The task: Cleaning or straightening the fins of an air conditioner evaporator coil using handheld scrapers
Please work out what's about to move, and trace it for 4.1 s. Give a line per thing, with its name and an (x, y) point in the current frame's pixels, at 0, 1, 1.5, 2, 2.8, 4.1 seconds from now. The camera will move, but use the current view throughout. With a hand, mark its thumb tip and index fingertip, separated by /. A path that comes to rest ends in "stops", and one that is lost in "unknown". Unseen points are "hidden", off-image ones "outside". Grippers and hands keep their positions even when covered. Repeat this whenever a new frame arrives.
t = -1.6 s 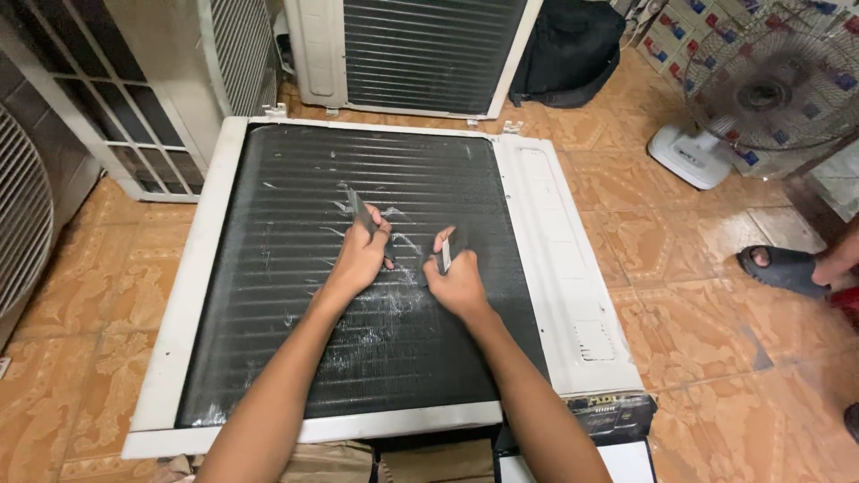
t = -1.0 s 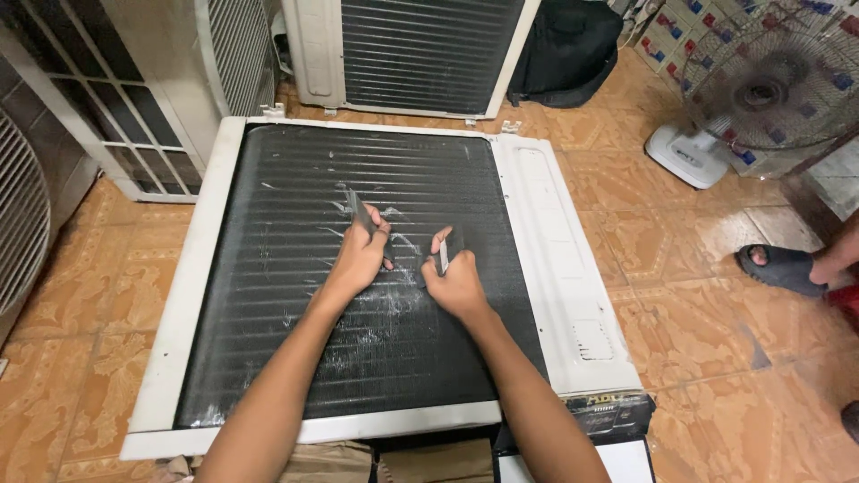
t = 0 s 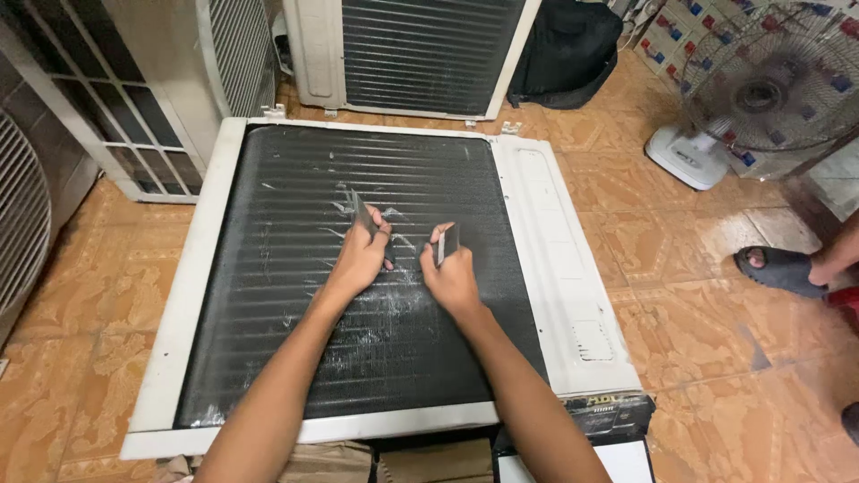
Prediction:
gray metal scraper blade: (365, 216) (347, 203) (356, 206) (367, 216) (384, 219) (391, 227)
gray metal scraper with white band: (444, 248) (485, 225) (469, 232) (478, 229) (461, 231) (458, 230)
left hand: (383, 229)/(382, 224) (368, 221)/(379, 220) (373, 216)/(384, 220) (378, 222)/(386, 224) (383, 232)/(386, 229) (411, 236)/(410, 222)
right hand: (431, 243)/(434, 244) (459, 217)/(448, 221) (450, 227)/(443, 220) (456, 220)/(447, 218) (436, 232)/(431, 227) (439, 228)/(445, 220)

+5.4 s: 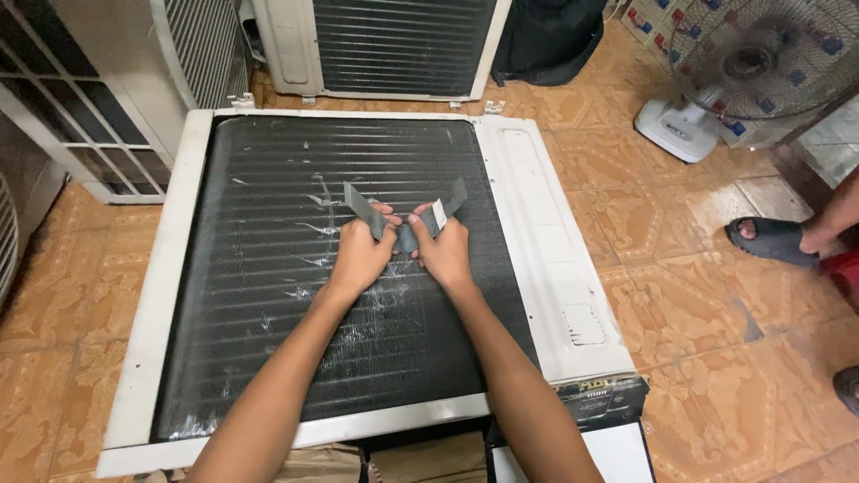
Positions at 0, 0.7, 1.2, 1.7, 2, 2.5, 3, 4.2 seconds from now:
right hand: (412, 218)/(413, 216) (411, 220)/(411, 214) (416, 216)/(415, 209) (410, 219)/(412, 211) (418, 213)/(417, 210) (409, 220)/(411, 212) (412, 216)/(413, 211) (432, 204)/(417, 201)

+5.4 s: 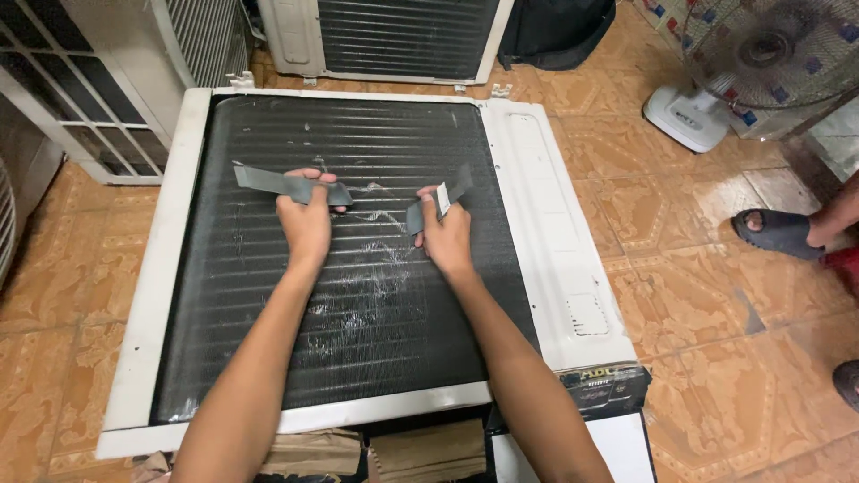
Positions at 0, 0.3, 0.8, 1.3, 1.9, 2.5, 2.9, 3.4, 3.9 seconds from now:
gray metal scraper blade: (295, 186) (300, 188) (303, 189) (364, 203) (396, 282) (377, 326) (380, 329) stops
gray metal scraper with white band: (440, 201) (436, 203) (438, 206) (492, 240) (491, 301) (489, 316) (477, 319) stops
left hand: (322, 184)/(320, 175) (327, 185)/(326, 176) (329, 185)/(328, 178) (392, 219)/(388, 212) (422, 328)/(407, 298) (406, 380)/(386, 340) (405, 384)/(384, 343) (407, 385)/(385, 345) (414, 379)/(390, 343)
right hand: (428, 198)/(416, 197) (424, 200)/(414, 198) (427, 202)/(418, 204) (469, 224)/(461, 226) (517, 274)/(486, 284) (506, 282)/(486, 305) (491, 288)/(474, 312) (484, 289)/(456, 314) (480, 289)/(452, 314)

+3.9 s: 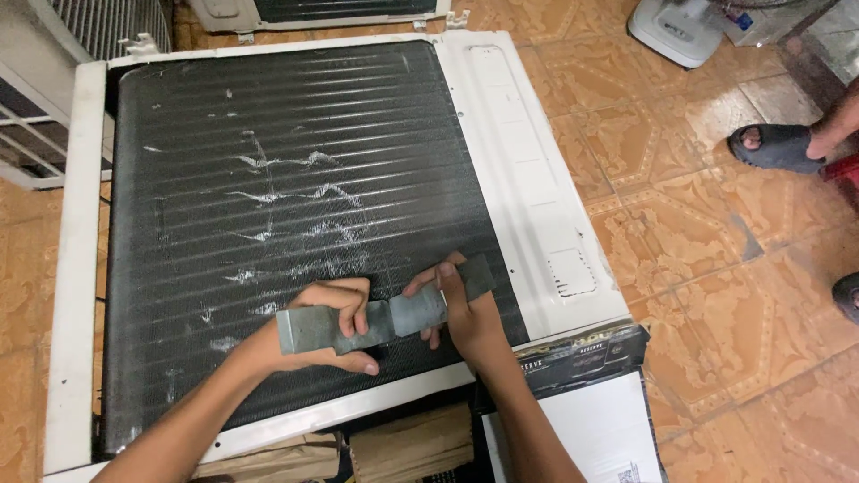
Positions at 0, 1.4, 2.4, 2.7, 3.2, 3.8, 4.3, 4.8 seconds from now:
left hand: (377, 375)/(346, 338) (370, 383)/(342, 338) (370, 391)/(344, 342) stops
right hand: (443, 263)/(415, 295) (445, 264)/(427, 299) (441, 268)/(415, 303) (440, 270)/(410, 306) (427, 284)/(405, 310) (442, 267)/(421, 298) (440, 264)/(421, 297) (433, 275)/(413, 306)

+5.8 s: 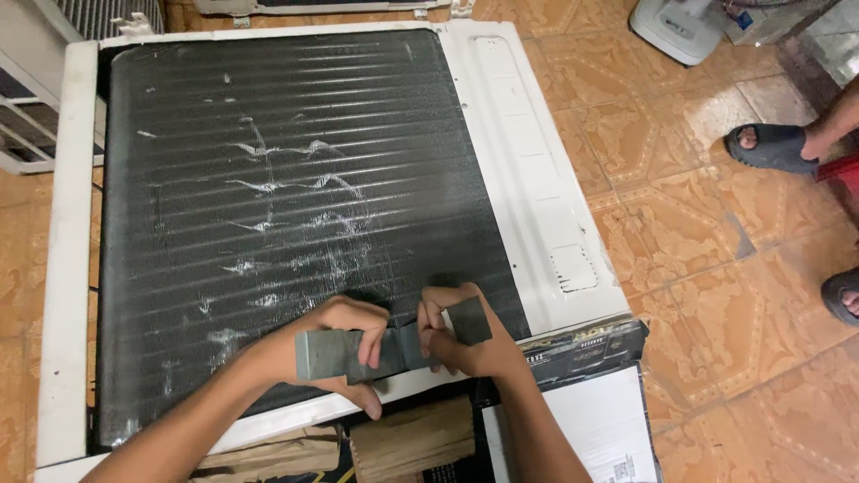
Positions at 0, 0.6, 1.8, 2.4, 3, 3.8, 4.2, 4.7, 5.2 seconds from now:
gray metal scraper blade: (349, 353) (284, 251) (187, 190) (150, 177) (158, 180) (195, 181) (201, 183) (136, 183) (140, 182)
gray metal scraper with white band: (444, 331) (485, 284) (461, 273) (462, 267) (460, 267) (460, 266) (460, 267) (427, 258) (263, 163)
left hand: (376, 417)/(355, 363) (322, 272)/(316, 216) (205, 186)/(213, 171) (172, 181)/(184, 163) (180, 183)/(203, 176) (237, 189)/(248, 185) (239, 187)/(249, 183) (175, 166)/(183, 164) (179, 167)/(185, 166)
right hand: (424, 337)/(447, 334) (466, 260)/(459, 272) (441, 267)/(427, 253) (440, 267)/(423, 259) (438, 267)/(424, 263) (438, 266)/(424, 264) (438, 265)/(423, 264) (377, 268)/(407, 299) (255, 186)/(258, 144)

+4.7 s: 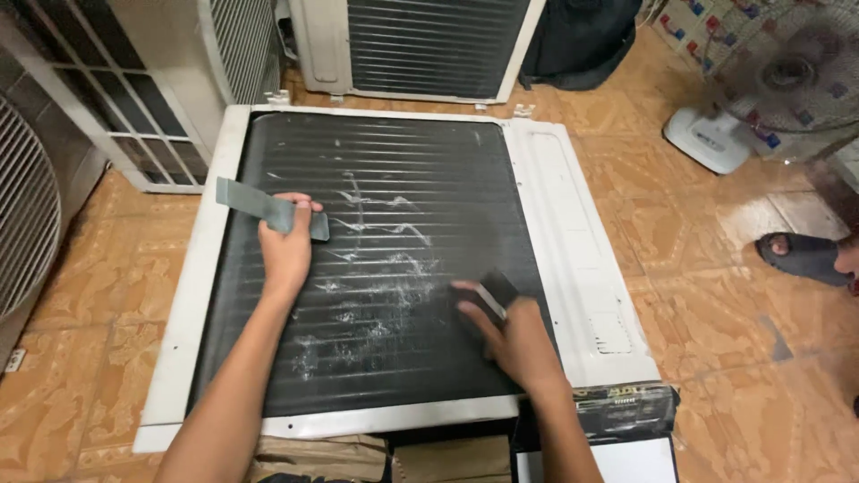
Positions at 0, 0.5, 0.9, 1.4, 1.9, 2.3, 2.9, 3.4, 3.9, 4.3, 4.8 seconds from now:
gray metal scraper with white band: (493, 298) (365, 208) (351, 223) (343, 237) (348, 245) (355, 245) (372, 225) (362, 234) stops
right hand: (452, 300)/(470, 331) (354, 225)/(365, 193) (356, 232)/(335, 187) (355, 237)/(328, 223) (352, 239)/(343, 242) (358, 240)/(342, 243) (363, 240)/(357, 231) (364, 250)/(350, 236) stops

